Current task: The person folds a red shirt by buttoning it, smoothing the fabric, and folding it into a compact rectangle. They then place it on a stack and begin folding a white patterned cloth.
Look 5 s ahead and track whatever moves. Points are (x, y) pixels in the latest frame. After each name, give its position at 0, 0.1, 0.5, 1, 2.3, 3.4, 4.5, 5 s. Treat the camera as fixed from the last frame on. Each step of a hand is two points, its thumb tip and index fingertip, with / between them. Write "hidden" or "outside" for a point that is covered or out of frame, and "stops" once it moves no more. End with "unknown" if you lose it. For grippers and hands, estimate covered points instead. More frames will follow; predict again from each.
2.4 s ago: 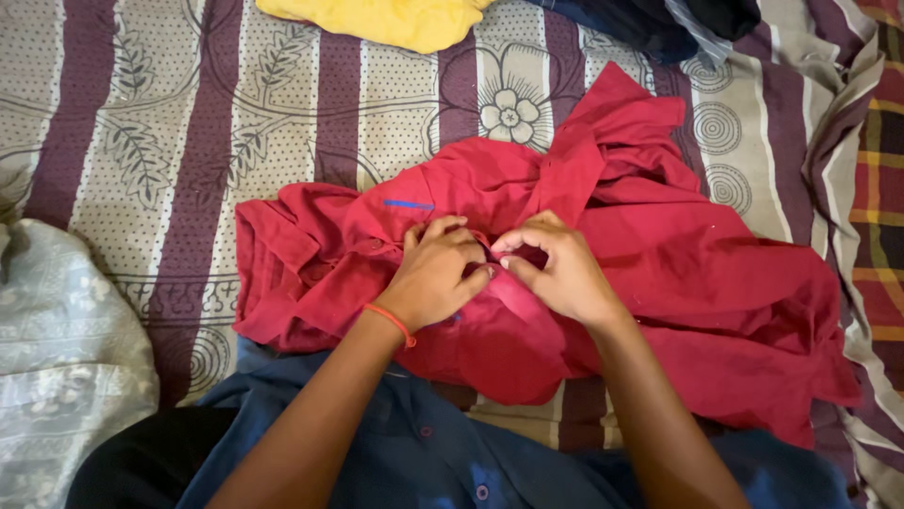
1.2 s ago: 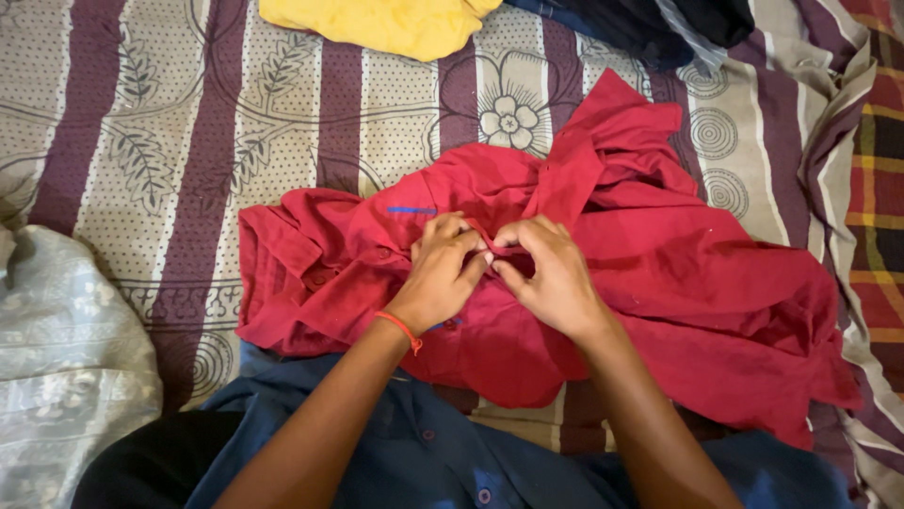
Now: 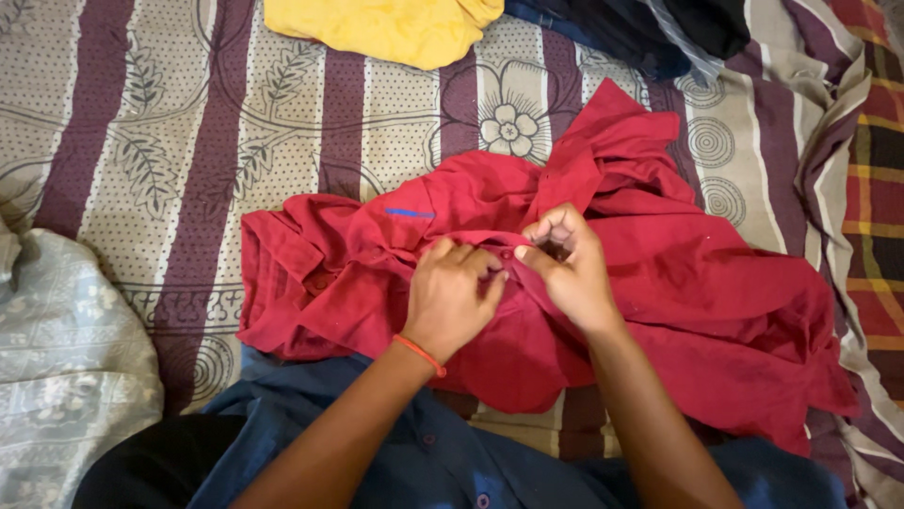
red button-up shirt: (551, 286) (552, 283) (548, 281) (544, 281) (540, 278) (532, 259) (534, 288) (533, 279)
left hand: (501, 275)/(493, 270) (504, 267)/(495, 255) (508, 263)/(497, 263) (497, 257)/(501, 257) (495, 244)/(500, 248) (403, 250)/(404, 230) (502, 244)/(500, 225) (515, 232)/(513, 232)
right hand: (519, 249)/(539, 237) (517, 250)/(539, 236) (517, 250)/(530, 234) (512, 251)/(521, 231) (517, 246)/(513, 241) (578, 209)/(598, 158) (550, 304)/(554, 291) (541, 296)/(544, 287)

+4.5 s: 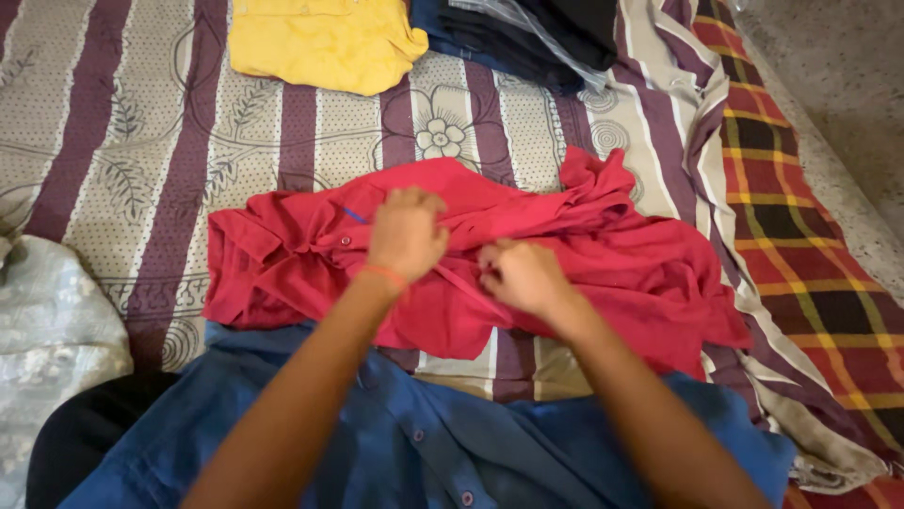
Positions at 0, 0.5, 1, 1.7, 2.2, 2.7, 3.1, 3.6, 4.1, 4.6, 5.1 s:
red button-up shirt: (473, 266) (477, 263) (488, 261) (493, 263) (492, 262) (496, 261) (494, 260) (499, 261) (493, 255) (489, 254) (484, 252)
left hand: (440, 229)/(437, 214) (458, 226)/(458, 227) (487, 222)/(476, 217) (476, 221)/(476, 213) (478, 236)/(480, 218) (477, 224)/(478, 214) (468, 220)/(472, 213) (462, 241)/(473, 238) (465, 263)/(471, 258) (453, 260)/(465, 255) (495, 236)/(503, 222)
right hand: (490, 279)/(492, 267) (481, 273)/(483, 264) (502, 240)/(503, 234) (503, 233)/(508, 230) (496, 241)/(501, 231) (501, 239)/(507, 229) (492, 243)/(500, 237) (535, 217)/(559, 243) (593, 206)/(605, 200) (617, 196)/(641, 199) (670, 228)/(719, 236)

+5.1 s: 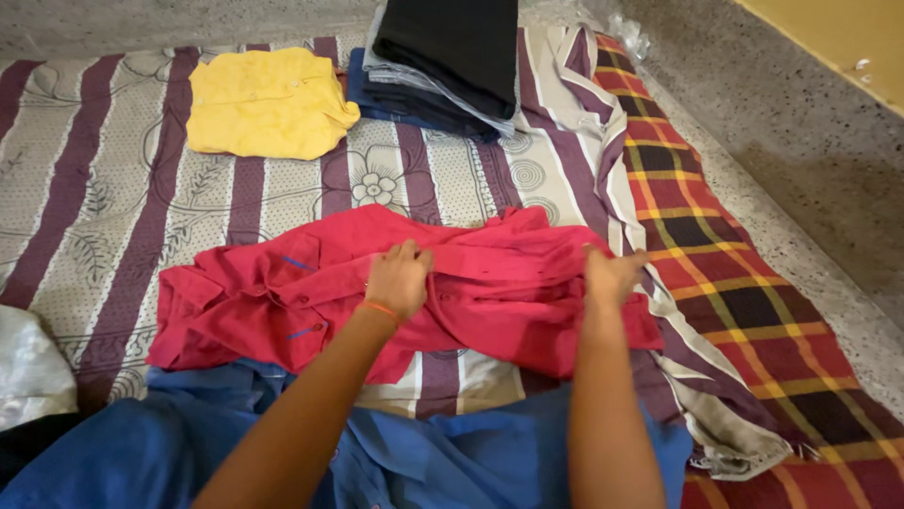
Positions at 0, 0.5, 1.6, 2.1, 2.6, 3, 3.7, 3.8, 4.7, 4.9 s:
red button-up shirt: (417, 290) (410, 291) (405, 290) stops
left hand: (420, 274)/(427, 261) (398, 304)/(405, 276) (461, 286)/(469, 275) (470, 280)/(476, 262) (471, 263)/(469, 261) (486, 262)/(481, 257) (488, 252)/(496, 248) (487, 255)/(496, 249) (490, 250)/(508, 230) (493, 249)/(506, 234)
right hand: (589, 251)/(636, 253) (596, 281)/(600, 265) (488, 319)/(488, 305) (486, 289)/(490, 284) (481, 306)/(483, 296) (493, 279)/(493, 270) (508, 256)/(509, 251) stops

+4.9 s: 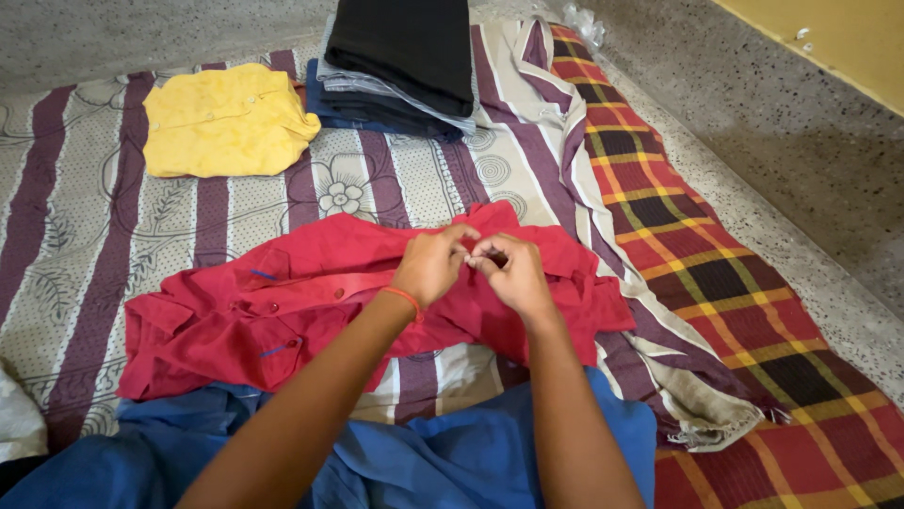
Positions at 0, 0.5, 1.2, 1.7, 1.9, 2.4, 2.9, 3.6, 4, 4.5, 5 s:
left hand: (462, 252)/(473, 235) (461, 255)/(470, 234) (460, 254)/(460, 241) (460, 257)/(461, 241) (460, 252)/(459, 241) (458, 252)/(456, 248) (457, 242)/(464, 248) (454, 256)/(450, 256) (472, 274)/(470, 265) (516, 290)/(522, 279) (519, 274)/(521, 272)
right hand: (477, 258)/(477, 254) (477, 256)/(476, 250) (469, 256)/(474, 251) (471, 259)/(472, 251) (475, 251)/(474, 245) (470, 254)/(472, 249) (470, 251)/(473, 244) (543, 277)/(549, 259) (605, 245)/(617, 230) (549, 308)/(541, 297) (537, 287)/(539, 288)

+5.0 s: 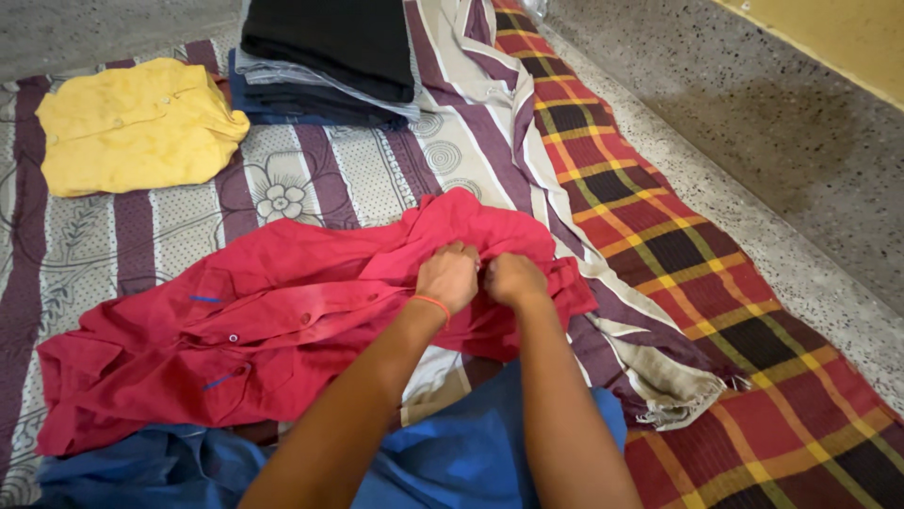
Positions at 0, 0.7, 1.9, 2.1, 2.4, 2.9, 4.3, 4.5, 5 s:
red button-up shirt: (325, 308) (317, 312) (320, 308) (318, 308) (320, 304) (319, 306) (318, 318) (327, 321) (282, 306)
left hand: (469, 267)/(471, 264) (479, 251)/(478, 247) (466, 233)/(471, 230) (469, 236)/(475, 232) (460, 218)/(463, 216) (459, 235)/(452, 228) (294, 265)/(265, 208) (298, 270)/(291, 261) (146, 306)/(119, 287)
right hand: (491, 277)/(493, 277) (503, 254)/(500, 249) (474, 241)/(476, 235) (477, 241)/(483, 231) (477, 240)/(481, 232) (469, 259)/(469, 255) (451, 255)/(490, 212) (459, 254)/(490, 226) (460, 247)/(474, 230)

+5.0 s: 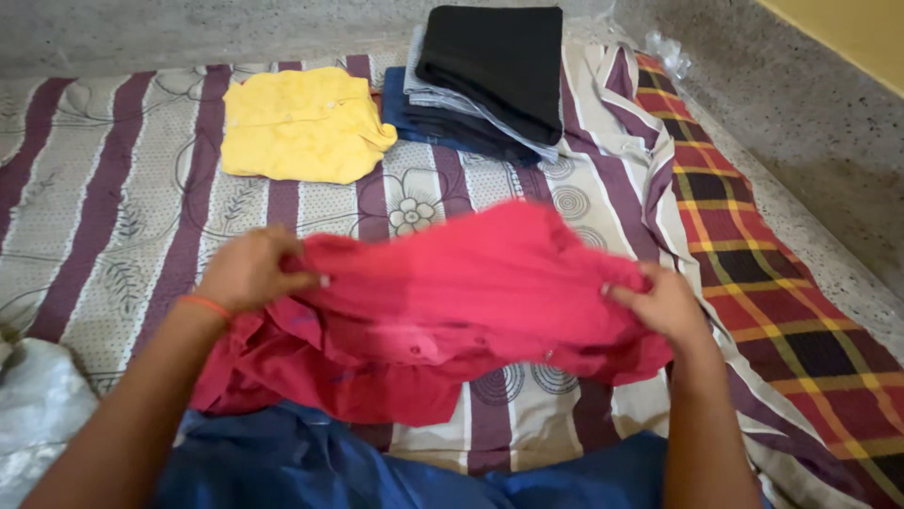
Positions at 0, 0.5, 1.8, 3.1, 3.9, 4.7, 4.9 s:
red button-up shirt: (431, 311) (429, 332) (407, 328) (372, 281) (371, 311) (324, 321) (331, 320)
left hand: (321, 285)/(299, 262) (311, 336)/(306, 260) (274, 356)/(253, 293) (213, 369)/(225, 340) (304, 338)/(311, 327) (220, 329)/(176, 262) (165, 319)/(168, 290)
right hand: (606, 291)/(619, 277) (548, 310)/(560, 251) (538, 349)/(534, 289) (592, 344)/(583, 324) (377, 323)/(353, 289) (265, 261)/(287, 245) (118, 317)/(120, 268)

